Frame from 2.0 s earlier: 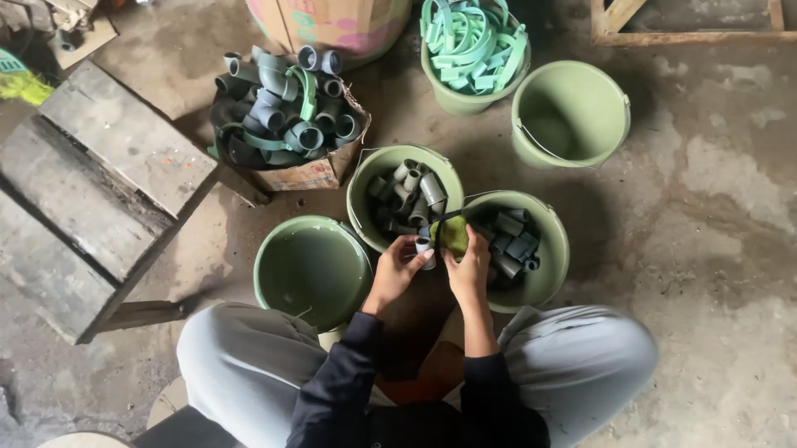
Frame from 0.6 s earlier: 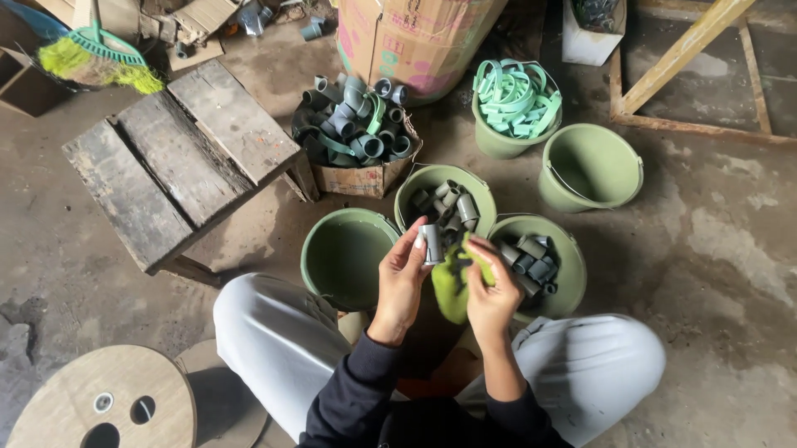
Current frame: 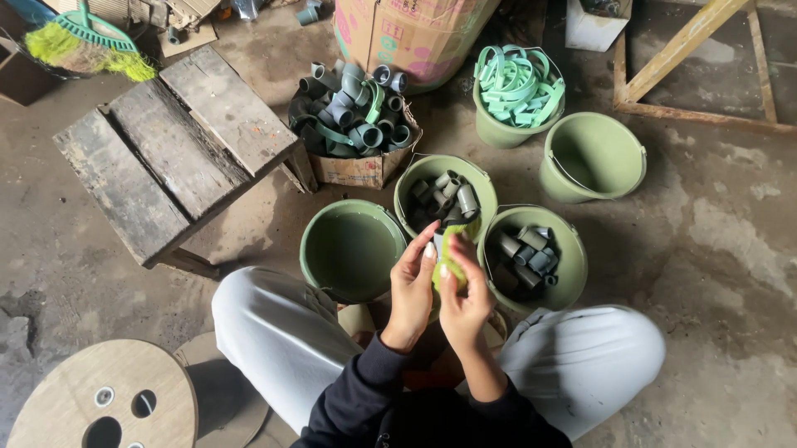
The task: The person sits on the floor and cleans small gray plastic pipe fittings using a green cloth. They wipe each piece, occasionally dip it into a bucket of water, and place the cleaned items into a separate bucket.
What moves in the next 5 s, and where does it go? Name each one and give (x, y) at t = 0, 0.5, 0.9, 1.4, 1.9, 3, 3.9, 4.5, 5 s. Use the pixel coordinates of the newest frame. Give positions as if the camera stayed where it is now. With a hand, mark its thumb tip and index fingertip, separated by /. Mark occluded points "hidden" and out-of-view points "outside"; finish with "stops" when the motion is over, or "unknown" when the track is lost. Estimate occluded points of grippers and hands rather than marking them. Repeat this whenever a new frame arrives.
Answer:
small gray pipe fitting: (438, 246) (428, 250) (427, 249) (427, 257) (423, 265) (424, 277) (400, 271) (409, 274) (423, 280)
green and black cloth: (452, 258) (440, 264) (433, 292) (436, 292) (434, 294) (439, 284) (433, 289) (430, 290) (438, 309)
left hand: (430, 247)/(431, 222) (412, 240)/(440, 230) (414, 232)/(437, 210) (412, 238)/(445, 219) (394, 251)/(428, 257) (400, 278)/(419, 273) (344, 236)/(404, 253) (340, 261)/(407, 266) (436, 272)/(428, 262)
right hand: (444, 266)/(451, 245) (433, 277)/(444, 256) (440, 279)/(444, 260) (445, 271)/(444, 239) (436, 293)/(436, 285) (447, 259)/(431, 250) (452, 280)/(467, 256) (426, 287)/(452, 265) (448, 287)/(469, 271)

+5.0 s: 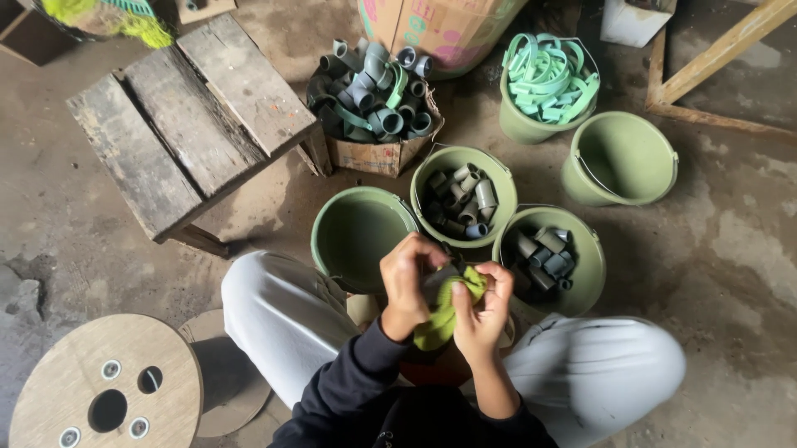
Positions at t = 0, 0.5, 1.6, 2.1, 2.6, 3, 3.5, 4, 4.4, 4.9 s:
small gray pipe fitting: (437, 279) (459, 257) (459, 264) (422, 268) (406, 271) (433, 276) (450, 262) (459, 263) (463, 263) (450, 273)
green and black cloth: (448, 307) (457, 283) (453, 295) (449, 281) (438, 279) (452, 291) (448, 300) (472, 276) (457, 308) (442, 315)
left hand: (452, 271)/(444, 259) (443, 251)/(443, 249) (455, 287)/(446, 269) (408, 287)/(401, 263) (427, 282)/(403, 246) (410, 252)/(418, 234) (447, 276)/(432, 256) (442, 260)/(441, 259) (451, 278)/(448, 251) (435, 257)/(433, 290)
right hand: (460, 285)/(483, 271) (473, 266)/(511, 238) (476, 269)/(489, 248) (476, 265)/(485, 250) (413, 302)/(448, 252) (433, 291)/(467, 266) (465, 270)/(486, 255) (457, 278)/(494, 268) (470, 270)/(504, 252) (452, 289)/(482, 274)

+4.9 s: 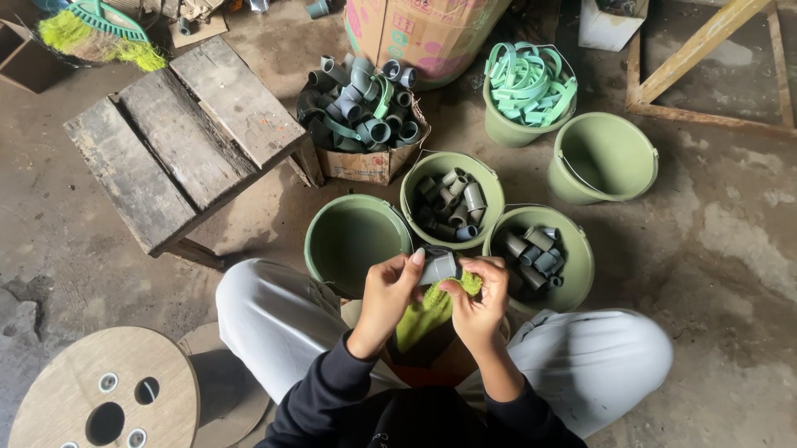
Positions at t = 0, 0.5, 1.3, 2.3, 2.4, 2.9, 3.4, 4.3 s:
small gray pipe fitting: (437, 269) (433, 267) (428, 294) (420, 297) (423, 296) (428, 296) (421, 309) (431, 303)
green and black cloth: (431, 309) (440, 301) (452, 284) (447, 295) (449, 294) (451, 297) (454, 277) (468, 297)
left hand: (422, 253)/(422, 285) (432, 270)/(420, 271) (440, 311)/(442, 254) (404, 293)/(435, 271) (407, 292)/(434, 271) (405, 290)/(441, 271) (387, 287)/(443, 283) (426, 344)/(456, 254)
right hand: (440, 283)/(468, 267) (445, 273)/(468, 262) (458, 277)/(472, 263) (438, 301)/(451, 279) (440, 298)/(453, 275) (443, 283)/(452, 268) (448, 297)/(459, 289) (479, 294)/(493, 285)

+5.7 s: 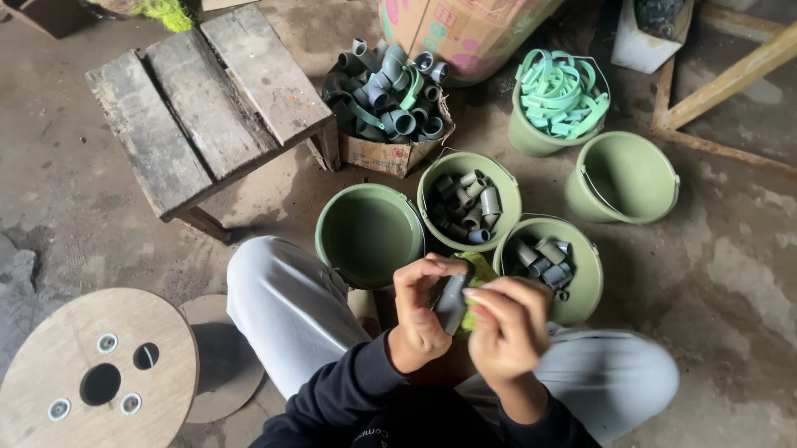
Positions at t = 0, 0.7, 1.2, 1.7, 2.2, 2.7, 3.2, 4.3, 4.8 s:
small gray pipe fitting: (451, 302) (457, 287) (456, 291) (463, 288) (452, 287) (443, 301) (431, 286) (457, 286) (445, 278)
green and black cloth: (474, 284) (477, 299) (477, 300) (466, 323) (468, 304) (462, 319) (483, 278) (459, 307) (451, 313)
left hand: (420, 316)/(438, 273) (407, 256)/(473, 261) (398, 282)/(461, 261) (417, 255)/(481, 271) (404, 263)/(466, 264) (416, 316)/(463, 273) (390, 262)/(442, 265) (418, 268)/(465, 256) (389, 246)/(452, 229)
right hand: (481, 303)/(473, 289) (478, 307)/(483, 296) (483, 308)/(485, 290) (473, 313)/(480, 307) (477, 294)/(484, 284) (469, 297)/(486, 303) (441, 293)/(458, 304) (479, 278)/(496, 280) (465, 283)/(465, 280)

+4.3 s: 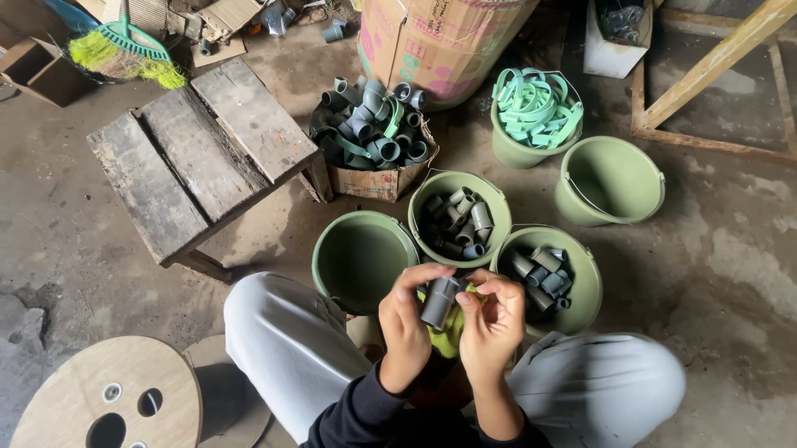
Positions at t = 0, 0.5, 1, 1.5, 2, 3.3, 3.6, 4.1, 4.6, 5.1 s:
small gray pipe fitting: (440, 302) (430, 296) (425, 303) (423, 301) (416, 306) (414, 319) (413, 317) (430, 297) (436, 289) (444, 290)
green and black cloth: (448, 324) (440, 329) (443, 303) (443, 319) (437, 322) (452, 319) (440, 326) (442, 332) (443, 330) (443, 314)
left hand: (398, 288)/(446, 272) (372, 270)/(433, 248) (369, 278)/(434, 283) (371, 268)/(426, 282) (367, 270)/(418, 286) (357, 272)/(428, 301) (351, 276)/(408, 284) (399, 272)/(420, 295) (419, 297)/(426, 283) (425, 297)/(435, 288)
right hand: (465, 293)/(482, 293) (451, 299)/(450, 296) (445, 303)/(450, 302) (454, 299)/(457, 297) (448, 301)/(454, 295) (503, 307)/(514, 314) (451, 319)/(474, 297) (452, 306)/(469, 295) (451, 296)/(479, 257) (482, 286)/(482, 270)

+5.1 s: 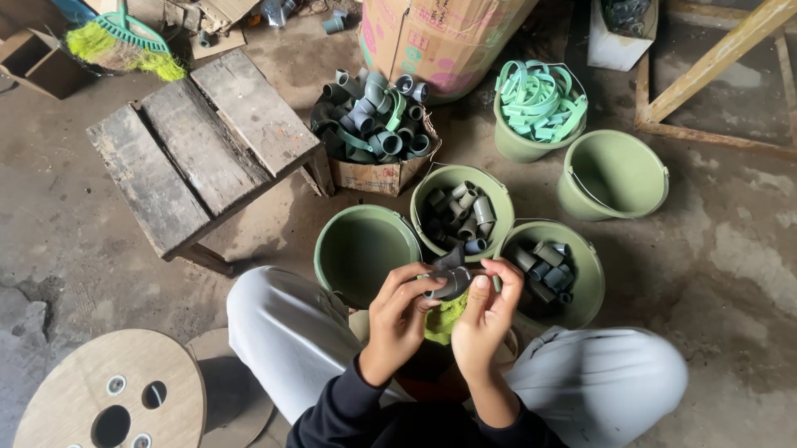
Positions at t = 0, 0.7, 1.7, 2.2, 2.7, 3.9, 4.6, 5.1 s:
small gray pipe fitting: (448, 284) (407, 293) (448, 282) (436, 286) (446, 272) hidden hidden hidden
green and black cloth: (447, 309) (433, 282) (443, 303) (483, 289) (435, 256) (524, 282) (519, 263) hidden
left hand: (429, 291)/(439, 282) (407, 290)/(400, 263) (438, 296)/(435, 275) (427, 304)/(419, 286) (433, 288)/(426, 274) (556, 244)/(551, 234) (493, 262)/(512, 239) (460, 217)/(463, 221)
right hand: (485, 280)/(486, 265) (433, 319)/(446, 287) (458, 294)/(496, 272) (544, 251)/(550, 241) (470, 279)/(482, 235) (537, 280)/(531, 270) (539, 286)/(554, 279) (493, 225)/(485, 211)

